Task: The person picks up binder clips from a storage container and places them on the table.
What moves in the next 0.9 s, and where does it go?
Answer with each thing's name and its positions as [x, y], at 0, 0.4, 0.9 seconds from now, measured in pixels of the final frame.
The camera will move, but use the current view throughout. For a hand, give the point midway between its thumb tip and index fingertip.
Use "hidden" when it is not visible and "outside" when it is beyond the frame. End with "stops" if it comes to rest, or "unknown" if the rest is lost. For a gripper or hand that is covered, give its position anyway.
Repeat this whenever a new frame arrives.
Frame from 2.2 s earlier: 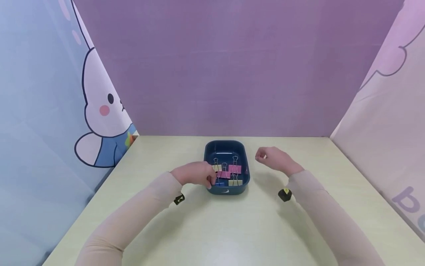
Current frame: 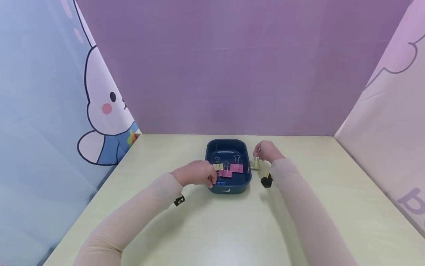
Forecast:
right hand: [256, 156] [256, 158] [250, 147]

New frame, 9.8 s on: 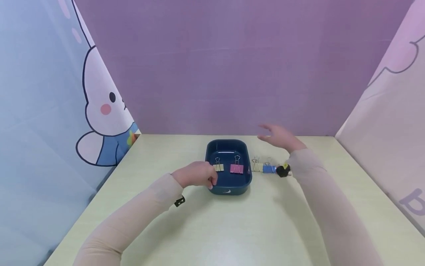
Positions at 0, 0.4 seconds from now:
right hand: [257, 131] [231, 139]

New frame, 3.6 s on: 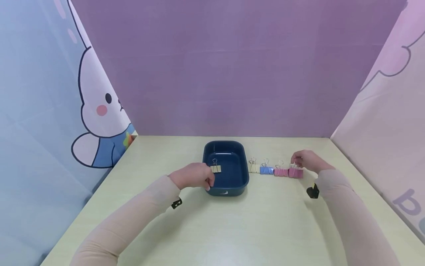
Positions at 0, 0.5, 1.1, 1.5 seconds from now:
right hand: [294, 164] [291, 162] [265, 131] [216, 137]

